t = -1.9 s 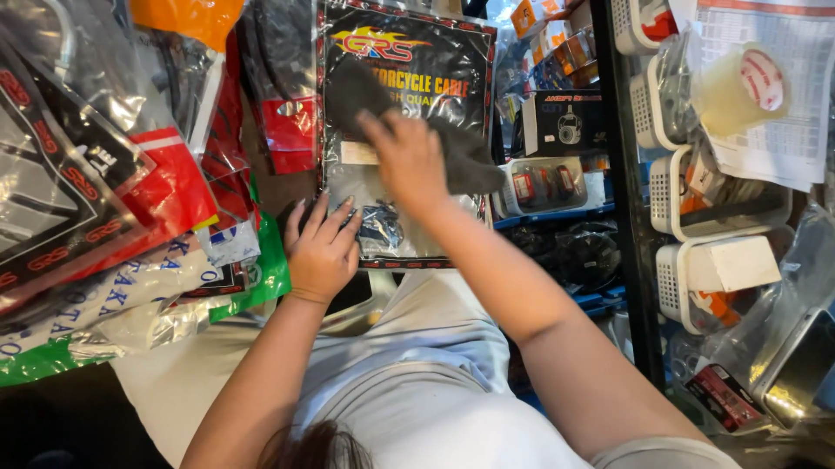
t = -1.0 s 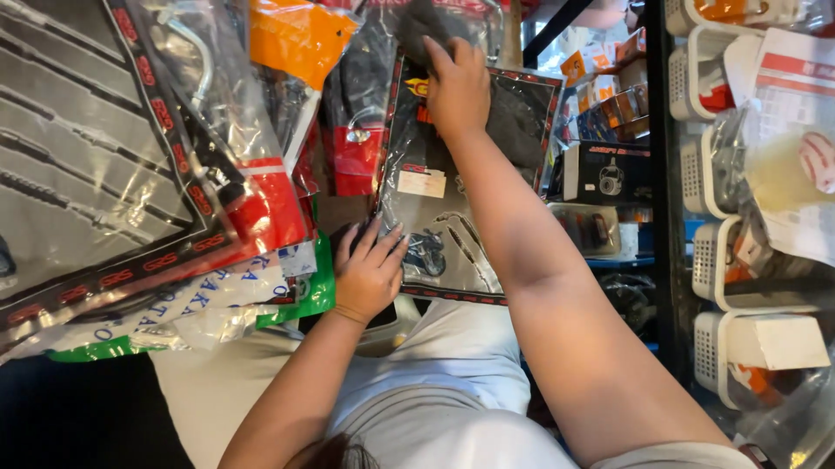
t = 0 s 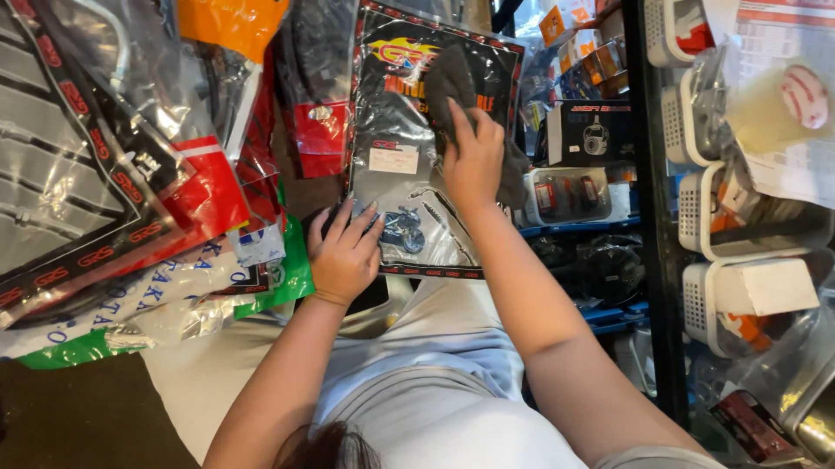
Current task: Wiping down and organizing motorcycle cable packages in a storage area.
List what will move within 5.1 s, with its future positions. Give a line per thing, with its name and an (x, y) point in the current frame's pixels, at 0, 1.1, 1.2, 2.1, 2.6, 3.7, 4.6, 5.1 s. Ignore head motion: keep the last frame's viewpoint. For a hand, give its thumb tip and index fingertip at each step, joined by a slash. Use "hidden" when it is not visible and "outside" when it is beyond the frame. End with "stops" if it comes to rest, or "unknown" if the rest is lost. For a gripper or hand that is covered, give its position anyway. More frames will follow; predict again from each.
dark gray cloth: (467, 124) (506, 66) (520, 67) (624, 118) (474, 144) (420, 66) (395, 50) (388, 156)
right hand: (452, 145)/(451, 105) (509, 85)/(517, 59) (524, 79)/(527, 61) (676, 122)/(633, 82) (465, 176)/(474, 136) (434, 83)/(411, 56) (405, 45)/(376, 6) (407, 179)/(379, 158)

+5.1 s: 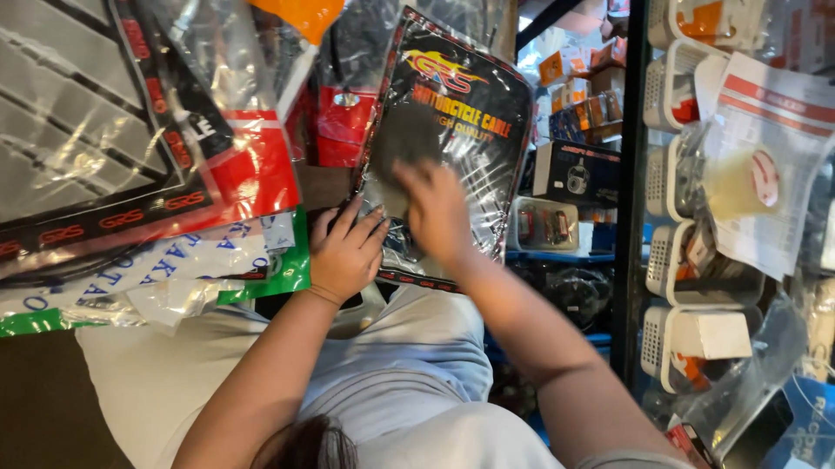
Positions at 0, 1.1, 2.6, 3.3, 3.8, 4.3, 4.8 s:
dark gray cloth: (407, 163) (449, 215) (502, 181) (468, 258) (512, 237) (505, 227) (449, 218)
right hand: (420, 189)/(398, 163) (451, 254)/(430, 227) (486, 207)/(491, 187) (473, 281)/(461, 262) (504, 263)/(499, 250) (500, 254)/(496, 239) (418, 235)/(411, 209)

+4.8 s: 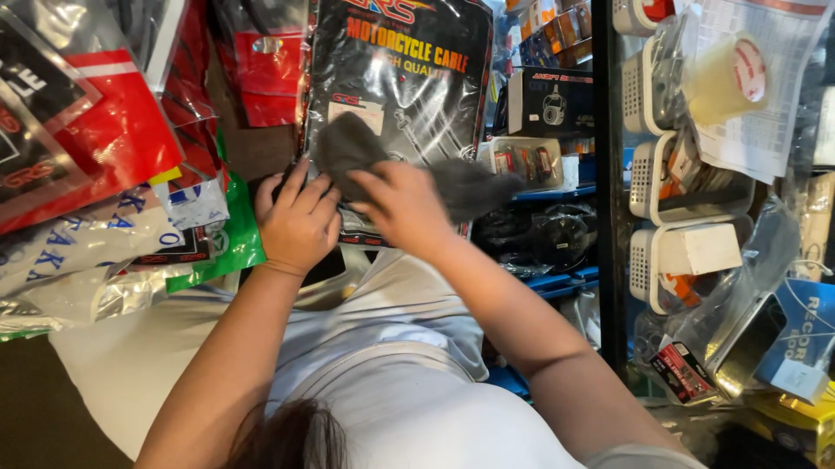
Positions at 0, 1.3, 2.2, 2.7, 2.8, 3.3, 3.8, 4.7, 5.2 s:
dark gray cloth: (404, 172) (380, 33) (589, 164) (561, 196) (520, 167) (394, 152) (406, 166) (382, 139) (371, 35)
left hand: (330, 201)/(344, 188) (337, 213)/(345, 191) (332, 213)/(344, 195) (336, 218)/(344, 192) (338, 217)/(341, 197) (338, 211)/(334, 212) (335, 208)/(333, 213) (329, 213)/(328, 211) (327, 213)/(337, 196)
right hand: (375, 195)/(362, 168) (395, 80)/(411, 60) (695, 119)/(700, 125) (766, 55)/(769, 43) (672, 6)/outside (400, 167)/(405, 143) (431, 185)/(446, 195) (336, 186)/(316, 149) (308, 14)/outside

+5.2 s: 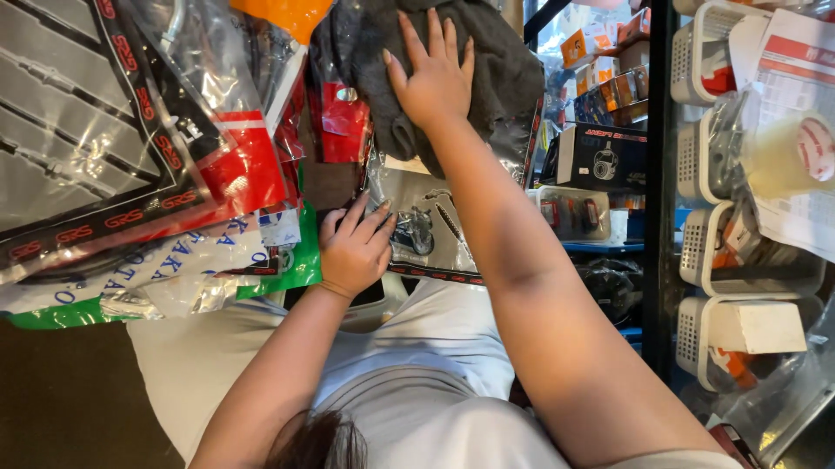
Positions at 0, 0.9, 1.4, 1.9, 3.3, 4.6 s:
dark gray cloth: (441, 76) (474, 107) (480, 116) (442, 132) (428, 204) (485, 211)
left hand: (385, 235)/(396, 219) (389, 232)/(399, 216) (389, 234)/(399, 216) (389, 234)/(395, 224) (373, 295)/(366, 266) (354, 292)/(357, 249)
right hand: (388, 57)/(401, 16) (484, 72)/(511, 44) (464, 119)/(490, 80) (400, 150)/(401, 105) (374, 254)/(369, 208) (488, 277)/(468, 227)

